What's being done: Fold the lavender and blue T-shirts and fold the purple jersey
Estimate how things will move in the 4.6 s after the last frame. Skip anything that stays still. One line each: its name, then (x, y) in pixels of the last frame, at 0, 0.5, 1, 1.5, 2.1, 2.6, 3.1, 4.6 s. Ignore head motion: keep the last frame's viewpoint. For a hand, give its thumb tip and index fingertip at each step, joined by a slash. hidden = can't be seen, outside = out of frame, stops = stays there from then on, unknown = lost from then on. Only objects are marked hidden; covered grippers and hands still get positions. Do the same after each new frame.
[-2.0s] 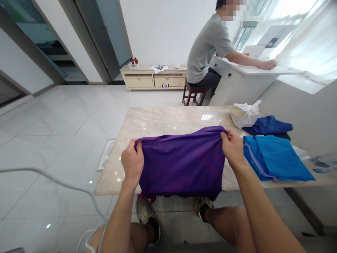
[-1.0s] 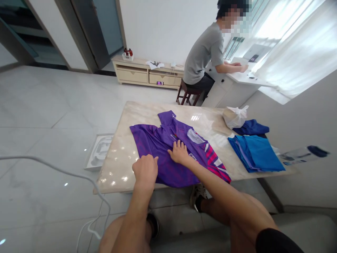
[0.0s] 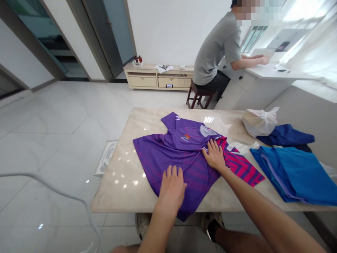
purple jersey with pink striped sleeve: (187, 158) (193, 150) (187, 168) (189, 171) (190, 178) (190, 177) (190, 179) (190, 183)
left hand: (184, 183)/(181, 168) (169, 193)/(170, 184) (154, 170)/(151, 161) (166, 162)/(159, 150) (155, 163)/(149, 155) (163, 170)/(153, 157) (158, 171)/(148, 159) (170, 186)/(166, 160)
right hand: (203, 149)/(207, 142) (203, 130)/(210, 124) (161, 196)/(161, 176) (210, 165)/(214, 155) (222, 163)/(222, 155) (243, 163)/(249, 163) (248, 169)/(248, 162) (241, 165)/(244, 161)

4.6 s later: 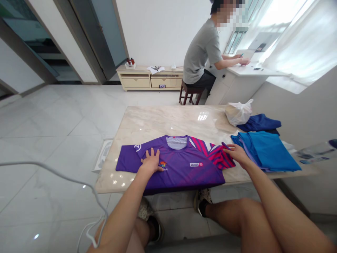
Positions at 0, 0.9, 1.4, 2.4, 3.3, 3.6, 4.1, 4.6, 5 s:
purple jersey with pink striped sleeve: (180, 167) (177, 168) (175, 168) (172, 169) (180, 155) (180, 152) stops
right hand: (222, 149)/(225, 146) (230, 142)/(234, 146) (203, 135)/(204, 140) (196, 166)/(197, 156) (192, 131)/(194, 125) (190, 131)/(191, 123) (241, 208)/(231, 203) outside/(243, 239) outside/(225, 247)

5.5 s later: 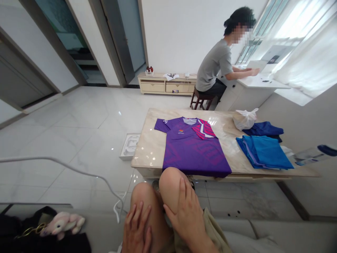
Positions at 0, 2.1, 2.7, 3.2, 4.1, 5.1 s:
left hand: (144, 227)/(149, 209) (167, 201)/(165, 182) (165, 129)/(162, 124) (159, 126)/(154, 125) (170, 125)/(166, 120) (186, 136)/(184, 130)
right hand: (168, 203)/(181, 178) (229, 150)/(231, 146) stops

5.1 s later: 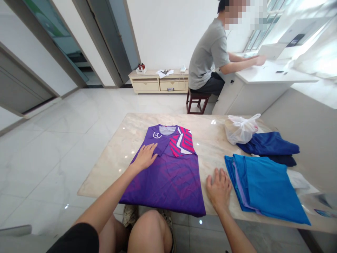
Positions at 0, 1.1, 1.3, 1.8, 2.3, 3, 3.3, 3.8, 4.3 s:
left hand: (156, 154)/(157, 144) (101, 241)/(109, 229) (97, 240)/(107, 223) (95, 241)/(105, 224) stops
right hand: (210, 176)/(216, 168) outside/(156, 236) outside/(159, 232) outside/(159, 235) outside/(160, 234) outside/(161, 234) outside/(160, 235) outside/(161, 235) outside/(163, 232)

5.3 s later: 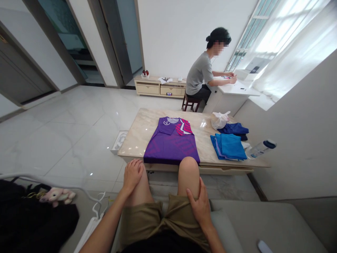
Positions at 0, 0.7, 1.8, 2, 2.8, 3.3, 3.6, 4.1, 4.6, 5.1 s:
purple jersey with pink striped sleeve: (173, 141) (173, 141) (173, 141) (173, 141) (173, 141) (173, 141) (172, 142) (172, 145) (172, 145) (171, 147)
left hand: (141, 166)/(143, 162) (145, 164)/(148, 163) (144, 166)/(146, 164) (144, 166)/(146, 165) (168, 138)/(167, 137) (165, 144)/(165, 140) (164, 147)/(163, 144) (163, 144)/(160, 145) (161, 144)/(160, 143) (161, 147)/(158, 149)
right hand: (189, 189)/(200, 178) (192, 190)/(205, 183) (199, 188)/(211, 179) (195, 162)/(197, 154) (181, 144)/(182, 140) (183, 147)/(183, 142) (183, 146)/(183, 143) (182, 143)/(183, 145) (183, 142)/(184, 142) (183, 148)/(183, 149)

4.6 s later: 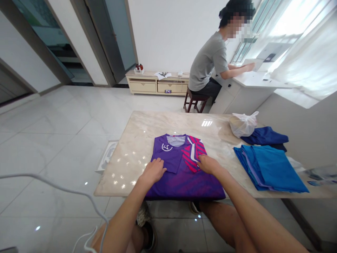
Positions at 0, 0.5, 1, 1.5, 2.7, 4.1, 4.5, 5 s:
purple jersey with pink striped sleeve: (181, 169) (181, 173) (180, 177) (180, 179) (181, 146) (188, 181) stops
left hand: (165, 168)/(164, 164) (164, 173)/(161, 175) (152, 159)/(150, 156) (154, 165)/(149, 164) (154, 108)/(150, 108) outside/(146, 231) outside/(145, 231) outside/(143, 231)
right hand: (198, 161)/(197, 160) (199, 171)/(197, 171) (207, 159)/(209, 156) (201, 164)/(204, 162) (203, 111)/(203, 111) (228, 223)/(222, 218) (229, 223)/(222, 219) (234, 224)/(227, 218)

